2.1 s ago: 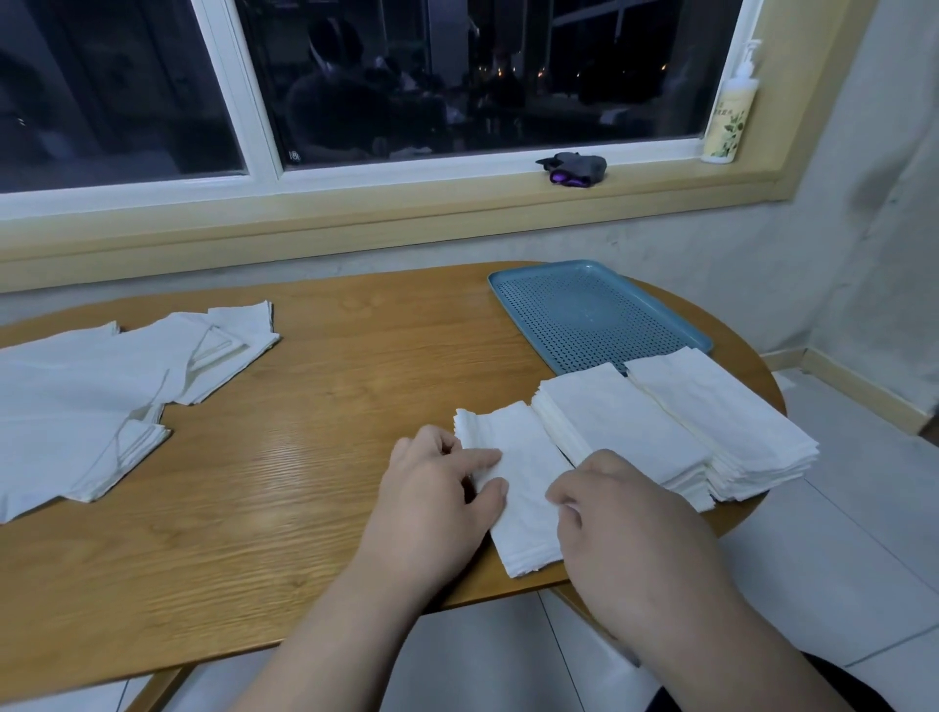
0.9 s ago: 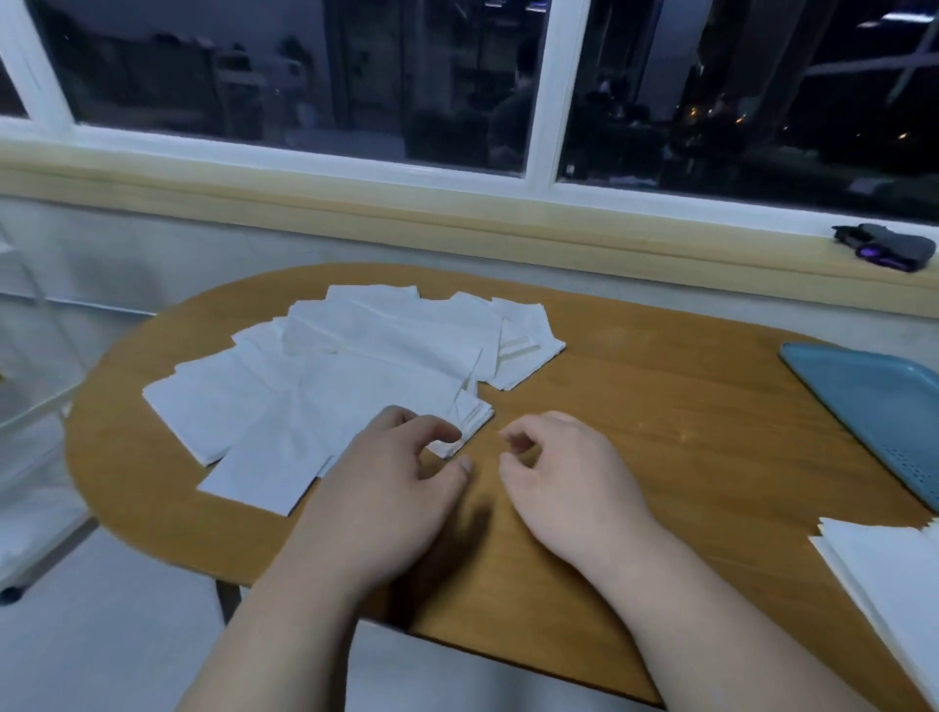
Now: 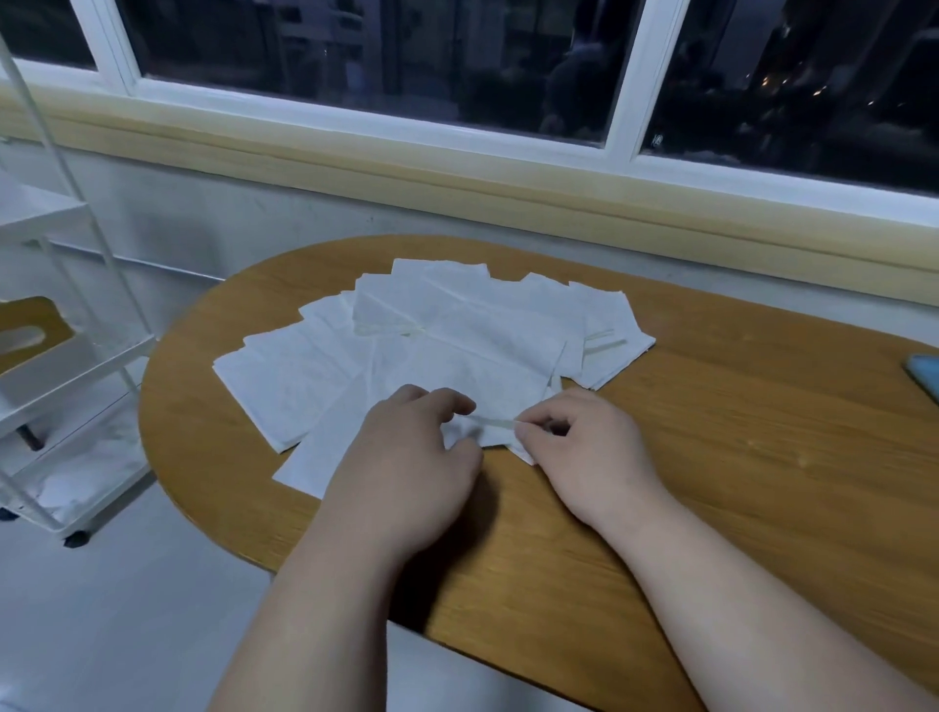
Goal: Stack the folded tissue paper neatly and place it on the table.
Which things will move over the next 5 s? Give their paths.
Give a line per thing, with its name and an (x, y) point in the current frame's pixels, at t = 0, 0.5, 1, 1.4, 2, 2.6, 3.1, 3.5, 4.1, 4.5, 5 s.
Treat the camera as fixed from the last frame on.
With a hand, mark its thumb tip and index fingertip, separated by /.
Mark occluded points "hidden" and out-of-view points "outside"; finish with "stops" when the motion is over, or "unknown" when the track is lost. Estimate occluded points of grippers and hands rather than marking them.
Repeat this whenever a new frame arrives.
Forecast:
white folded tissue: (477, 382) (577, 445) (753, 619) (708, 609) (698, 637) (664, 577) (641, 580) (667, 588) (767, 637) stops
white folded tissue: hidden (450, 390) (450, 390) (450, 390) (450, 390) (450, 390) (450, 390) (450, 390) (450, 390) (443, 384) (527, 487)
left hand: (463, 426)/(478, 391) (587, 492)/(606, 477) outside (796, 635)/(805, 554) outside (789, 630)/(805, 501) (754, 650)/(739, 594) (745, 632)/(731, 587) (437, 460)/(448, 439) (379, 453)/(402, 419) (496, 557)/(512, 417)
right hand: (521, 423)/(512, 436) (686, 544)/(689, 563) outside outside/(922, 673) outside (921, 668)/outside (882, 681)/(868, 646) (891, 675)/(887, 669) (506, 460)/(492, 434) (456, 421)/(449, 434) (604, 485)/(597, 504)

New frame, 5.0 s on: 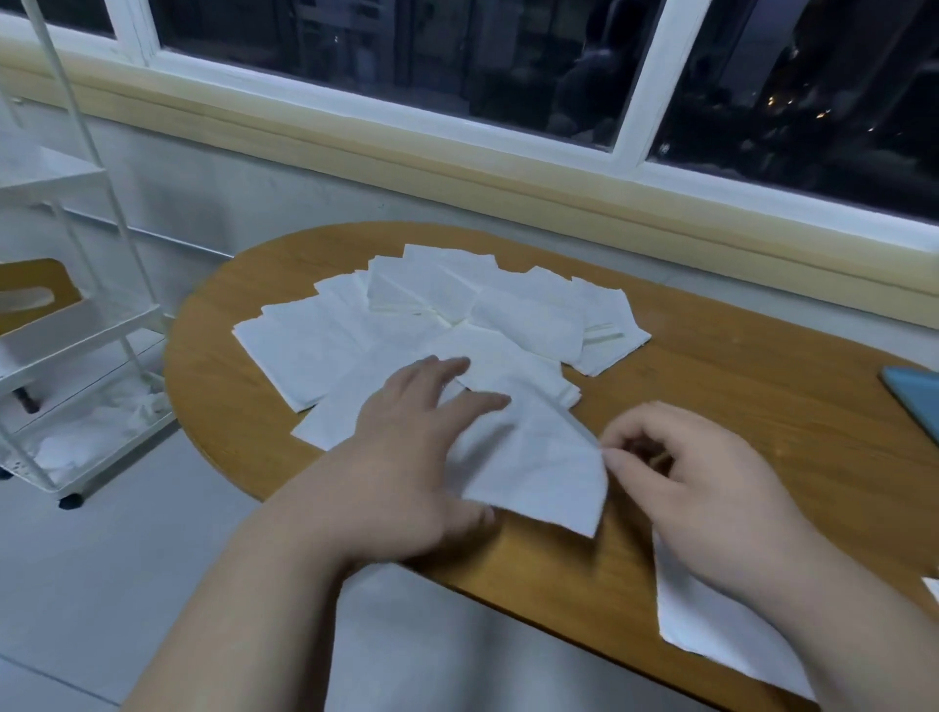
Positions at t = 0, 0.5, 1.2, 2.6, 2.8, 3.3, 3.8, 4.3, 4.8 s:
white folded tissue: (528, 455) (776, 636) (903, 685) (919, 650) (927, 649) (848, 634) (819, 641) (841, 653) (869, 639)
left hand: (500, 510)/(521, 387) (685, 611)/(710, 625) (845, 647)/(860, 643) (894, 609)/(917, 628) outside (830, 558)/(825, 579) (800, 561)/(772, 577) (804, 569)/(810, 553) (788, 613)/(819, 537)
right hand: (601, 453)/(595, 467) (863, 672)/(837, 613) outside outside outside outside outside outside outside

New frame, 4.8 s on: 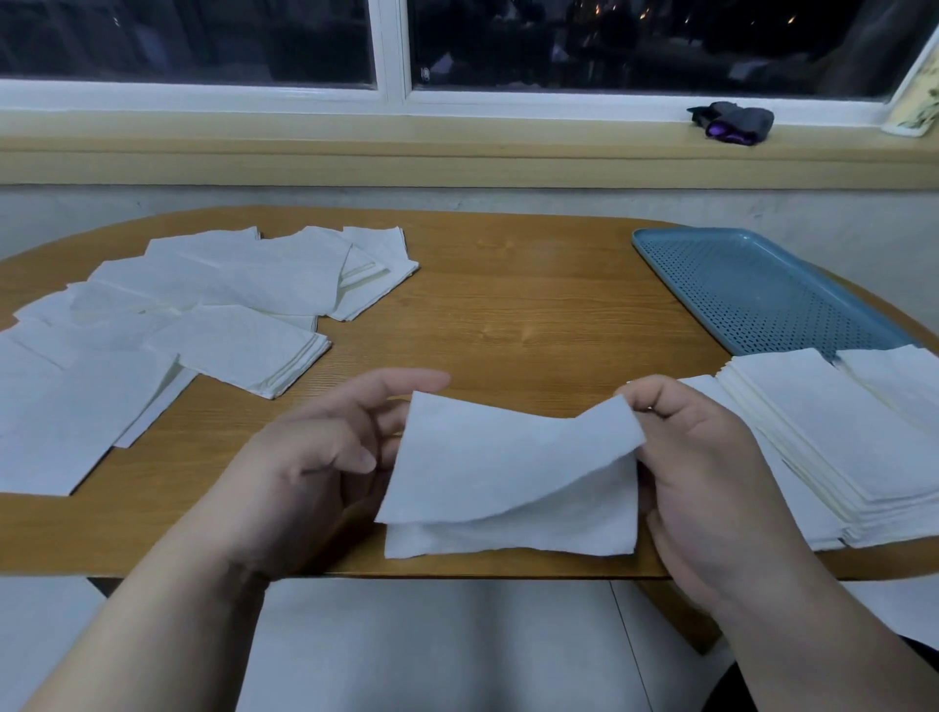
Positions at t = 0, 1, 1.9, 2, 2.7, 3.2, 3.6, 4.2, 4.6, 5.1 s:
white folded tissue: (511, 470) (493, 473) (491, 476) (494, 483) (482, 495) (484, 497) (475, 498) (454, 509) stops
left hand: (368, 479)/(451, 400) (409, 384)/(416, 405) (415, 449)/(425, 436) (414, 463)/(427, 439) (416, 481)/(429, 457) (430, 497)/(424, 476) (408, 483)/(402, 462) (214, 431)/(215, 419) (203, 410)/(210, 396) (208, 399)/(216, 392)
right hand: (596, 416)/(589, 423) (567, 427)/(593, 443) (571, 449)/(579, 454) (580, 452)/(572, 440) (569, 461)/(530, 437) (557, 469)/(532, 449) (532, 464)/(516, 458) (301, 354)/(301, 356) (301, 328)/(298, 334) (297, 319)/(291, 328)

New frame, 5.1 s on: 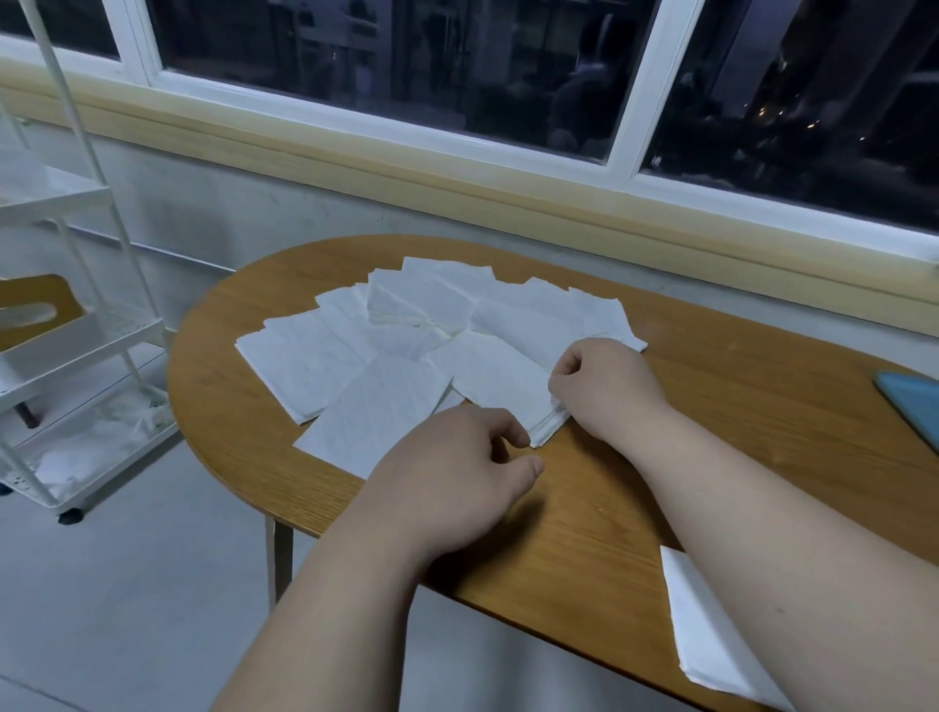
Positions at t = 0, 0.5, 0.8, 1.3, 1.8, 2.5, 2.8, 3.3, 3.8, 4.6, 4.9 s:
white folded tissue: (499, 379) (718, 520) (855, 628) (847, 636) (743, 624) (716, 630) (707, 627) (702, 648) stops
white folded tissue: (373, 411) (373, 411) (373, 411) (373, 411) (373, 411) (373, 411) (373, 411) (373, 411) (373, 411) (395, 375) (401, 372)
left hand: (542, 449)/(532, 439) (686, 479)/(688, 360) (845, 626)/(851, 497) (831, 615)/(869, 606) (752, 597)/(771, 594) (743, 635)/(739, 597) (738, 645)/(731, 596) (611, 526)/(607, 489) (468, 445)/(470, 419) (429, 407)/(421, 388) (433, 399)/(421, 386)
right hand: (565, 378)/(558, 384) (789, 500)/(787, 493) outside outside (859, 619)/(852, 612) (853, 638)/(834, 624) (837, 629)/(829, 633) (714, 512)/(709, 534) (479, 393)/(474, 382) (450, 375)/(448, 383) (455, 370)/(438, 362)

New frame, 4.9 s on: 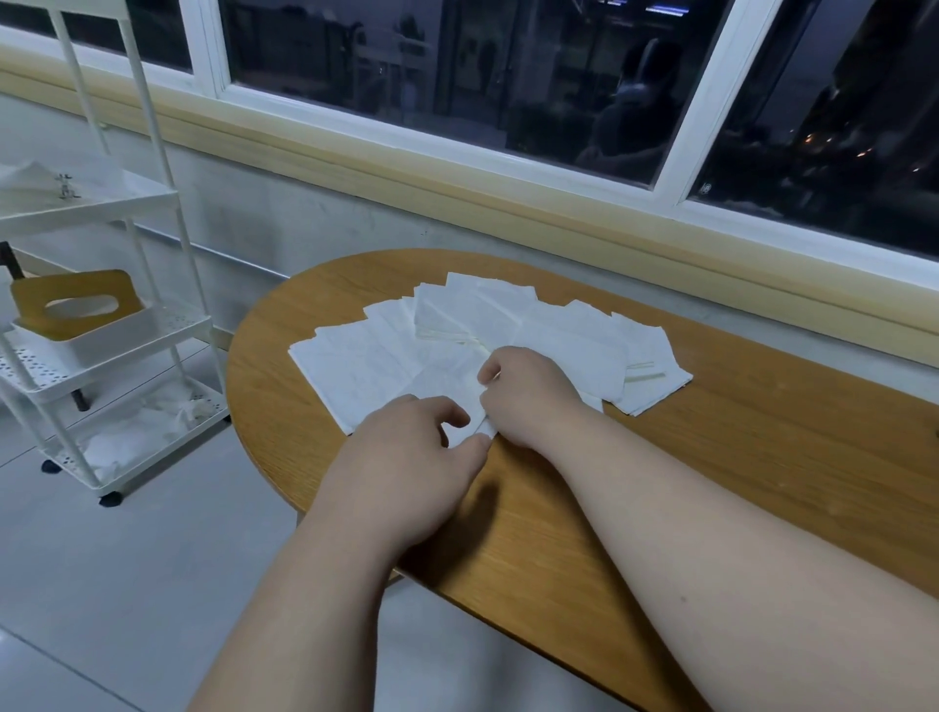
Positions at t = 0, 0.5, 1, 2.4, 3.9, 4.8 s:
white folded tissue: (448, 389) (601, 457) (805, 653) (898, 689) (810, 692) (752, 678)
left hand: (485, 422)/(471, 406) (583, 460)/(545, 379) (753, 586)/(798, 529) (829, 646)/(868, 644) (775, 696)/(790, 658) (658, 525)/(652, 523)
right hand: (500, 391)/(483, 381) (673, 466)/(666, 448) (914, 670)/(938, 660) outside outside/(902, 676) (792, 593)/(774, 599)

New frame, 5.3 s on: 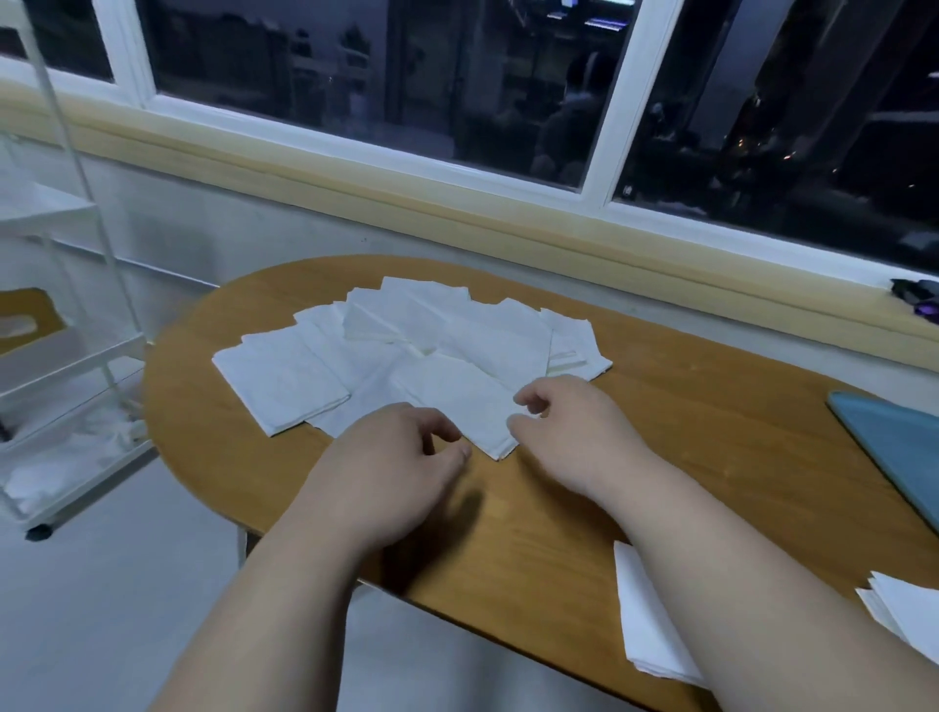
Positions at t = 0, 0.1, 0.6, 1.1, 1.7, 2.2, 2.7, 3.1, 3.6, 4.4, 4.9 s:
white folded tissue: (462, 396) (462, 396) (457, 399) (484, 381) (653, 539) (692, 601) (731, 607) (696, 617) (678, 620) (668, 631) (668, 631)
left hand: (465, 433)/(464, 432) (460, 427)/(457, 425) (457, 425)/(456, 427) (465, 421)/(464, 413) (605, 465)/(642, 379) (677, 563)/(721, 571) (690, 570)/(715, 561) (677, 588)/(691, 568) (651, 595)/(669, 575) (634, 539)/(642, 537) (502, 455)/(506, 447)
right hand: (516, 414)/(513, 392) (511, 400)/(515, 385) (518, 401)/(515, 406) (533, 377)/(524, 386) (733, 515)/(715, 509) (782, 634)/(762, 602) (844, 604)/(851, 590) (798, 618)/(779, 590) (789, 626)/(752, 600) (787, 629)/(786, 647) (578, 480)/(571, 493)

